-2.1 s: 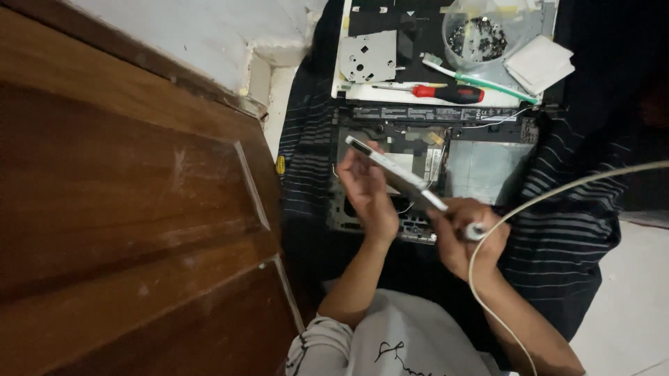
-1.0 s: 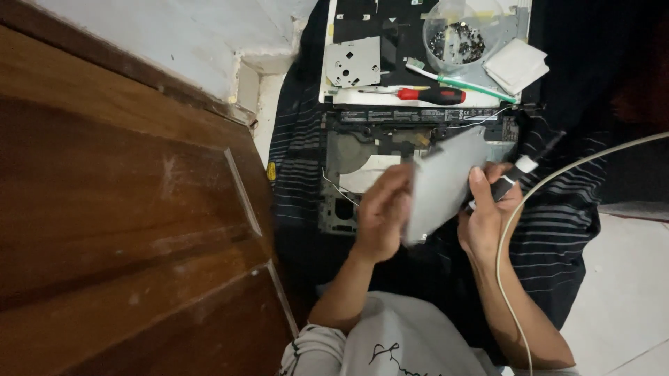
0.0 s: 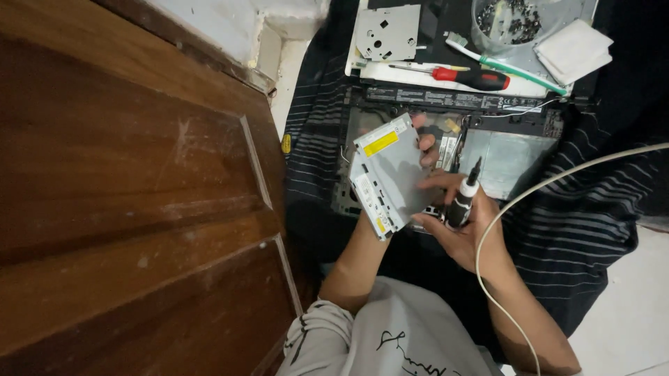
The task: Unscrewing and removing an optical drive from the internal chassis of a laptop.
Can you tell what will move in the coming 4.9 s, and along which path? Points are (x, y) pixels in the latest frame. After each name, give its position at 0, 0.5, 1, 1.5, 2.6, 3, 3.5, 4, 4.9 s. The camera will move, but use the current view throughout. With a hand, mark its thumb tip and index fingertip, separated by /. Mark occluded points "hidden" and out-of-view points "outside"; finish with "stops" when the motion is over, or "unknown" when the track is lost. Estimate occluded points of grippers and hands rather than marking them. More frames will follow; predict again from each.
silver optical drive with yellow label: (392, 173) (394, 162) (394, 164) (385, 161) (363, 162) (346, 161) (336, 155) (377, 153) (386, 151)
black and white screwdriver: (465, 194) (472, 194) (455, 188) (456, 188) (434, 213) (430, 261) (448, 264) (523, 171) (517, 155)
left hand: (359, 133)/(420, 115) (377, 140)/(417, 135) (384, 143)/(422, 133) (370, 132)/(402, 118) (348, 150)/(356, 126) (328, 149)/(333, 119) (269, 140)/(290, 103) (318, 145)/(323, 130) (345, 148)/(320, 131)
right hand: (412, 213)/(432, 193) (417, 206)/(445, 201) (400, 201)/(431, 194) (404, 204)/(427, 189) (385, 216)/(417, 215) (392, 217)/(418, 242) (419, 212)/(431, 239) (465, 165)/(492, 176) (469, 153)/(487, 163)

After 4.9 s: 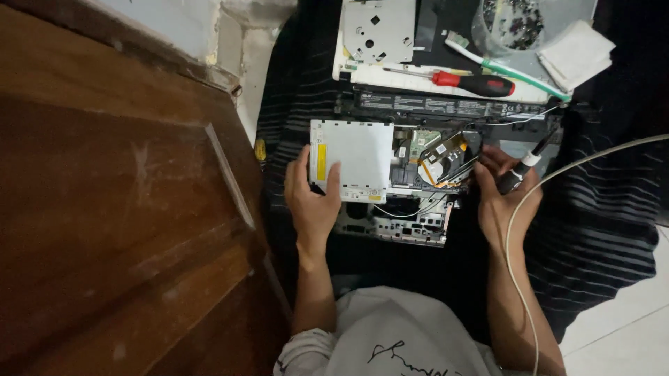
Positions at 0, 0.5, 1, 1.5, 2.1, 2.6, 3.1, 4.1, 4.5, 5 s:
black and white screwdriver: (524, 166) (534, 165) (513, 164) (511, 159) (380, 159) (513, 86) (521, 74) (534, 88) stops
perforated metal cover plate: (378, 31) (378, 31) (384, 26) (384, 19) (368, 2) (378, 42) (429, 131) (443, 156) (429, 158) (429, 157)
left hand: (340, 166)/(310, 148) (368, 57)/(343, 12) (389, 70)/outside (383, 62)/outside (373, 53)/outside (393, 97)/outside (431, 174)/(436, 88) (410, 188)/(391, 118) (410, 191)/(392, 125) (413, 191)/(396, 124)
right hand: (471, 163)/(493, 175) (499, 164)/(514, 180) (488, 169)/(501, 177) (484, 163)/(497, 170) (410, 185)/(391, 167) (531, 107)/(544, 82) (533, 91)/(550, 63) (462, 203)/(459, 126) (442, 198)/(440, 135) (442, 195)/(439, 133)

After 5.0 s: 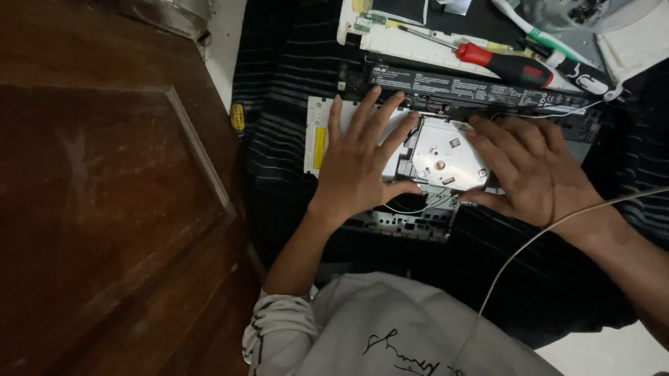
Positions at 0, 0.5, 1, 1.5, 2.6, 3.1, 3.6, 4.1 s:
left hand: (424, 190)/(416, 113) (421, 193)/(422, 122) stops
right hand: (460, 199)/(468, 130) (461, 199)/(472, 127) (474, 196)/(478, 133) (478, 193)/(479, 132) (481, 199)/(476, 137) (468, 178)/(481, 143) (472, 187)/(482, 143) (464, 180)/(480, 139)

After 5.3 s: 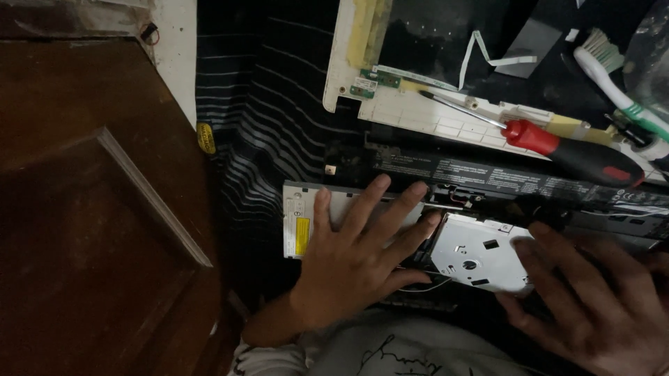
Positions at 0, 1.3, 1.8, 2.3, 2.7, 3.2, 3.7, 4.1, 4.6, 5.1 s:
right hand: (501, 289)/(522, 248) (494, 289)/(517, 243) (495, 286)/(517, 244) (489, 281)/(508, 239) (492, 285)/(515, 241) (492, 295)/(510, 245) (490, 287)/(513, 243) (493, 289)/(510, 241) (495, 289)/(513, 244) (494, 287)/(516, 245)

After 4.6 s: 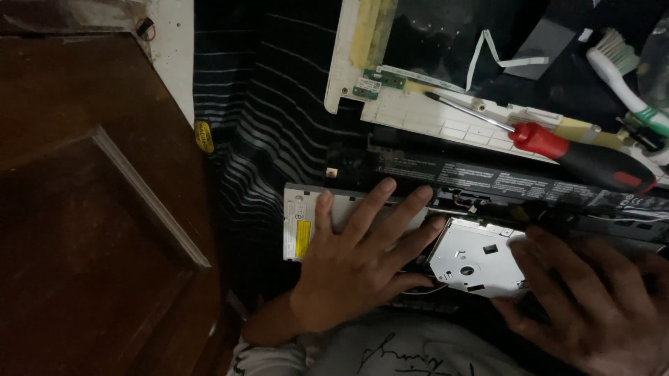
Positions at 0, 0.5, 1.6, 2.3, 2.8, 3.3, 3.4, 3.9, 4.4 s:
silver optical drive with yellow label: (394, 234) (395, 235) (398, 228) (404, 261) (398, 246) (396, 244) (396, 244) (406, 266) (432, 279)
perforated metal cover plate: (479, 258) (479, 259) (483, 252) (492, 275) (484, 250) (486, 258) (483, 258) (492, 268) (502, 265)
left hand: (440, 282)/(442, 217) (442, 283)/(442, 217) (430, 273)/(446, 220) (459, 298)/(472, 289) (468, 285)/(476, 279) (467, 283)/(472, 278) (465, 282)/(474, 277) (481, 302)/(491, 287) (504, 301)/(526, 290)
right hand: (497, 292)/(517, 247) (497, 290)/(520, 248) (502, 297)/(521, 245) (516, 315)/(543, 266) (512, 296)/(511, 275) (521, 305)/(539, 273) (523, 303)/(540, 269) (538, 297)/(545, 279) (556, 295)/(534, 273)

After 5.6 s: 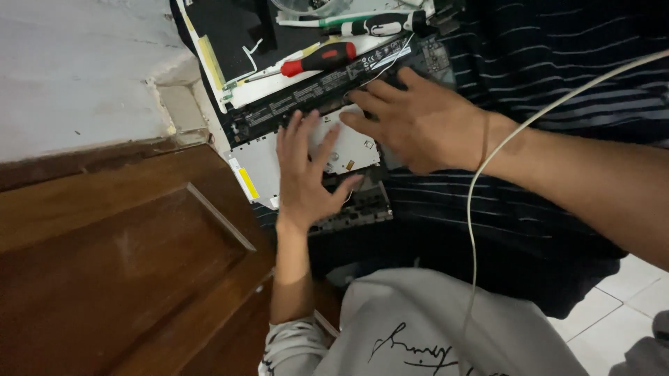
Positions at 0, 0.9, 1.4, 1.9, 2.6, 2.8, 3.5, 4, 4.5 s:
silver optical drive with yellow label: (293, 159) (293, 158) (289, 162) (298, 157) (313, 146) (314, 149) (319, 165) stops
perforated metal cover plate: (343, 144) (346, 144) (345, 146) (351, 145) (353, 147) (354, 147) (359, 153) (361, 153) (368, 155)
left hand: (363, 174)/(338, 125) (376, 179)/(363, 141) (357, 173)/(355, 133) (369, 179)/(370, 144) (364, 172)/(362, 123) (381, 143)/(375, 92) (388, 144)/(407, 118) (388, 138)/(412, 107) (397, 157)/(402, 140)
right hand: (399, 151)/(343, 115) (377, 131)/(360, 117) (374, 123)/(345, 115) (380, 192)/(399, 159) (374, 172)/(384, 179) (372, 174)/(382, 178) (379, 163)/(383, 173) (375, 181)/(385, 168) (381, 184)/(384, 169)

